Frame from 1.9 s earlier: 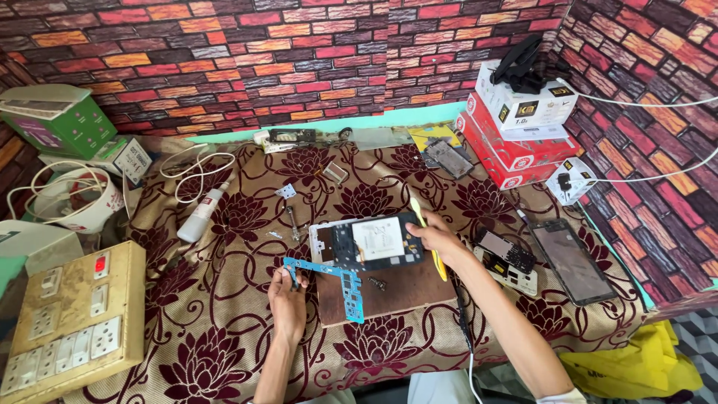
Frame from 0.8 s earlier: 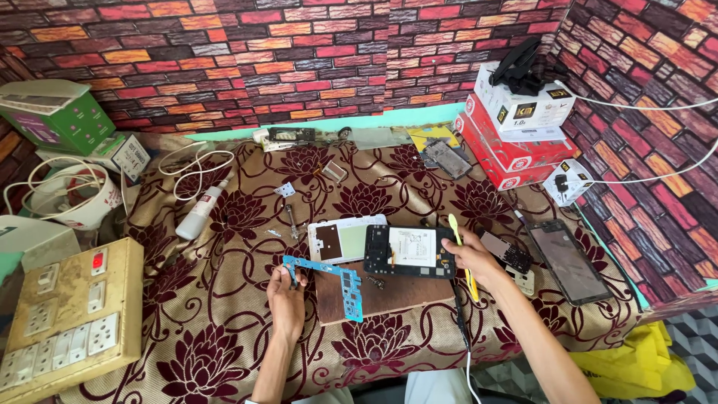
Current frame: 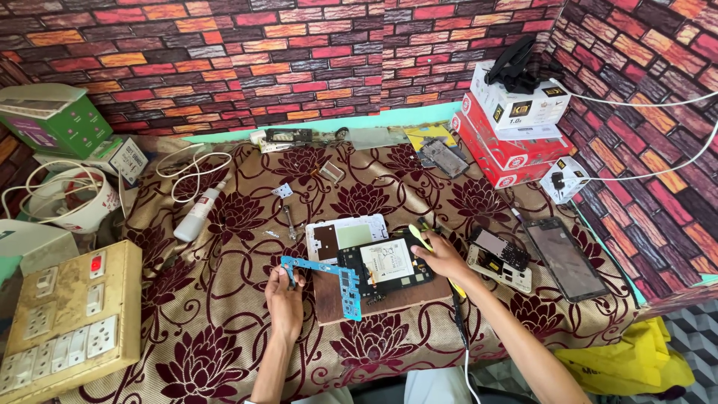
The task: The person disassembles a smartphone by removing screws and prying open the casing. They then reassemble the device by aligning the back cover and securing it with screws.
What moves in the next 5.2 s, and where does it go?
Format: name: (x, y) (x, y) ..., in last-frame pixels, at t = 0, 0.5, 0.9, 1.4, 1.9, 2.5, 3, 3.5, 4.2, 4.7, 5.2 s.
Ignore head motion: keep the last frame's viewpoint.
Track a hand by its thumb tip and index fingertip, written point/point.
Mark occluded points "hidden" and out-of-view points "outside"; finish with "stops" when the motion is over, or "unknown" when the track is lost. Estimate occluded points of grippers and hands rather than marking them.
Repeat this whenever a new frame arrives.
blue circuit board: (337, 270) (335, 270) (337, 271) (339, 268) (339, 264) (350, 259) (367, 266) (348, 265) (328, 284) (376, 291) (372, 300)
yellow toothbrush: (436, 258) (430, 251) (421, 250) (417, 251) (419, 245) (402, 260) (417, 264) (393, 279) (417, 285) (454, 276) (443, 274)
left hand: (283, 270)/(291, 269) (283, 269)/(291, 269) (284, 270)/(292, 269) (284, 269)/(293, 269) (284, 270)/(294, 268) (298, 271)/(308, 272) (319, 283)/(320, 278) (348, 288)/(352, 294) (357, 296)/(361, 292) (343, 287)/(326, 258) (350, 311)/(334, 266)
right hand: (409, 247)/(421, 232) (407, 237)/(421, 220) (401, 253)/(417, 235) (402, 263)/(418, 245) (403, 249)/(405, 247) (387, 269)/(387, 267) (407, 249)/(401, 245) (381, 250)/(384, 237) (395, 299)/(397, 276) (427, 268)/(423, 264) (417, 274)/(414, 256)

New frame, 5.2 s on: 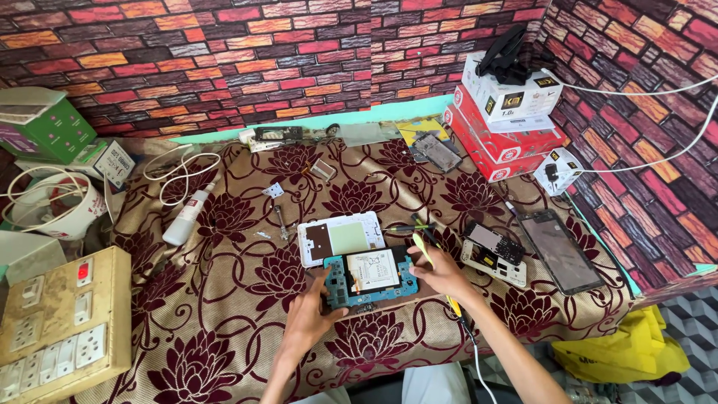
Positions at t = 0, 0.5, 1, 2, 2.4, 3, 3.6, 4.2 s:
yellow toothbrush: (436, 270) (429, 261) (423, 259) (421, 266) (418, 268) stops
left hand: (343, 310)/(326, 266) (351, 307)/(336, 277) (349, 310)/(337, 279) (344, 309)/(319, 266) (342, 302)/(321, 264) (343, 300)/(326, 266) (328, 289)/(326, 265) (330, 294)/(308, 260)
right hand: (410, 271)/(407, 253) (412, 274)/(413, 257) (408, 275)/(410, 257) (408, 288)/(410, 275) (406, 288)/(407, 263) stops

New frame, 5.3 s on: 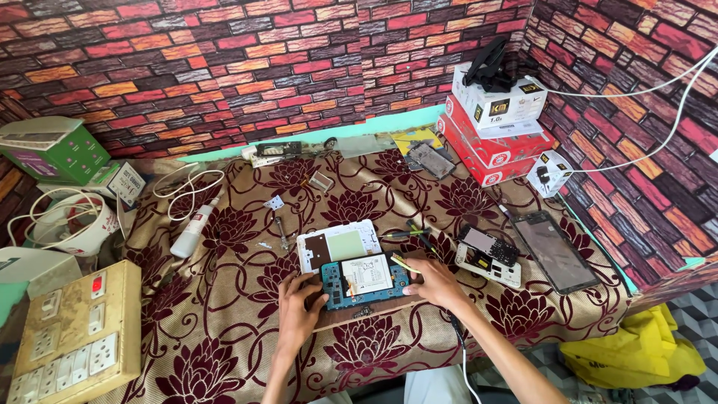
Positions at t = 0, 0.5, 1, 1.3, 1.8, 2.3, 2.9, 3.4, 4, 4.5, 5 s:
yellow toothbrush: (412, 268) (419, 287) (411, 283) (408, 282) (426, 271) (447, 275) (421, 270) (420, 271) (421, 281) (420, 292) (418, 293)
left hand: (325, 300)/(319, 287) (325, 300)/(320, 290) (325, 300)/(320, 291) (325, 298)/(320, 288) (350, 299)/(344, 279) (406, 306)/(396, 280) (411, 306)/(399, 277) (413, 307)/(404, 288) (415, 299)/(401, 278) (413, 296)/(398, 276) (412, 302)/(392, 267)
right hand: (405, 291)/(410, 279) (421, 291)/(403, 282) (407, 291)/(402, 287) (403, 294)/(399, 285) (421, 275)/(418, 272) (440, 278)/(432, 265) (439, 288)/(418, 259) (439, 291)/(417, 257) (443, 304)/(423, 273) (444, 315)/(422, 287) (435, 311)/(412, 284)

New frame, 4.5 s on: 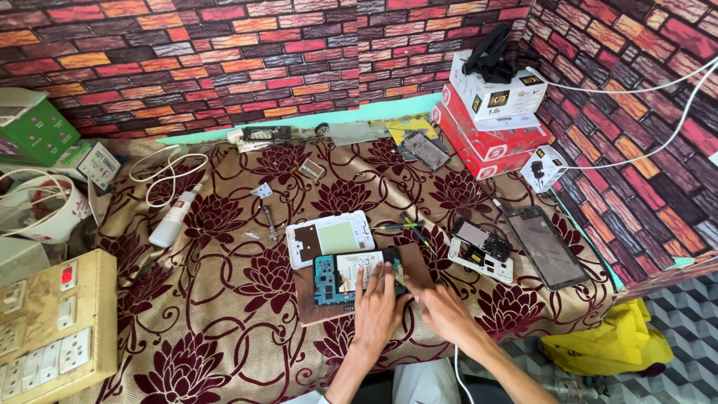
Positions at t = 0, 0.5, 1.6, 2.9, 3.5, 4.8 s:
left hand: (405, 291)/(390, 271) (403, 297)/(384, 262) (331, 307)/(325, 271) (333, 306)/(323, 257) (331, 307)/(324, 259) (319, 265)/(312, 257)
right hand: (435, 311)/(414, 282) (426, 306)/(404, 278) (419, 314)/(394, 282) (412, 296)/(375, 280) (421, 286)/(396, 269) (411, 288)/(402, 283)

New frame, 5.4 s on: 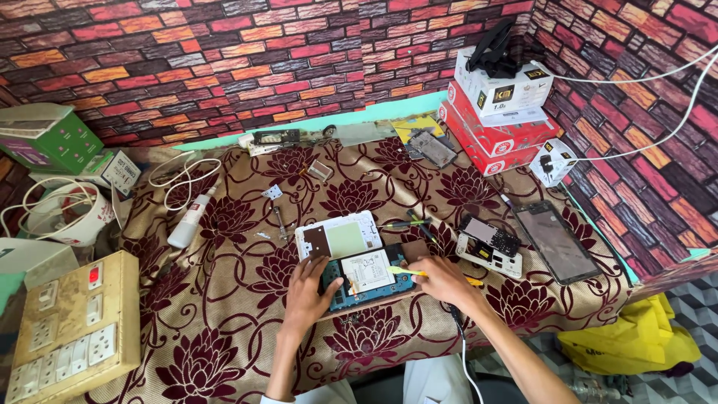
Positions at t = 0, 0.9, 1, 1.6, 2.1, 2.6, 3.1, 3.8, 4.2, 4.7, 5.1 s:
blue circuit board: (366, 296) (368, 298) (367, 297) (367, 297) (368, 297) (368, 296) (369, 296) (368, 295) (369, 294) (339, 291) (345, 299)
yellow toothbrush: (431, 275) (435, 236) (426, 244) (415, 258) (411, 277) (394, 263) (391, 272) (426, 265) stops
left hand: (341, 283)/(324, 259) (339, 281)/(328, 261) (339, 280)/(328, 260) (339, 281)/(328, 260) (354, 303)/(333, 258) (353, 303)/(334, 259) (352, 305)/(334, 260) (352, 305)/(334, 261) (353, 303)/(336, 259) (387, 307)/(386, 288) (380, 317)/(392, 287)
right hand: (422, 282)/(411, 280) (435, 234)/(428, 232) (425, 242)/(418, 241) (415, 258)/(408, 255) (412, 277)/(405, 275) (399, 266)/(389, 264) (394, 272)/(386, 269) (425, 264)/(418, 262) (419, 270)/(410, 266) (420, 269)/(413, 263) (424, 268)/(417, 262)

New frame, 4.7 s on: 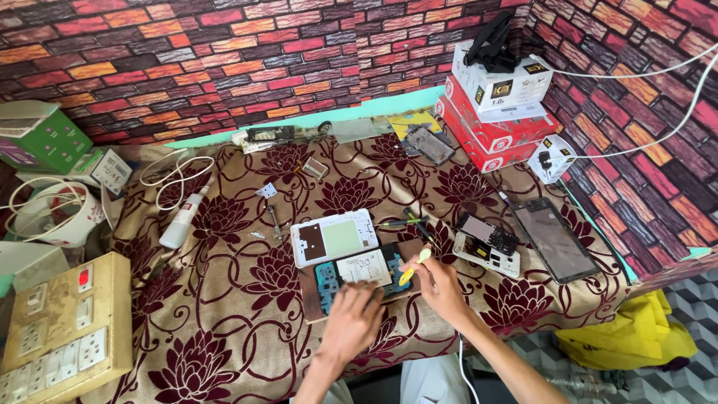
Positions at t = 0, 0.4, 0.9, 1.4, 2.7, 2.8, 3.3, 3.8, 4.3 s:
yellow toothbrush: (415, 266) (418, 264) (419, 265) (417, 252) (422, 257) (423, 255) (425, 261) (423, 258) (407, 266)
right hand: (416, 267)/(409, 261) (420, 266)/(413, 260) (420, 266)/(411, 262) (418, 252)/(413, 247) (408, 270)/(406, 267) (408, 272)/(407, 268) (407, 271)/(404, 268) (401, 267)/(398, 264) (399, 273)/(394, 269)

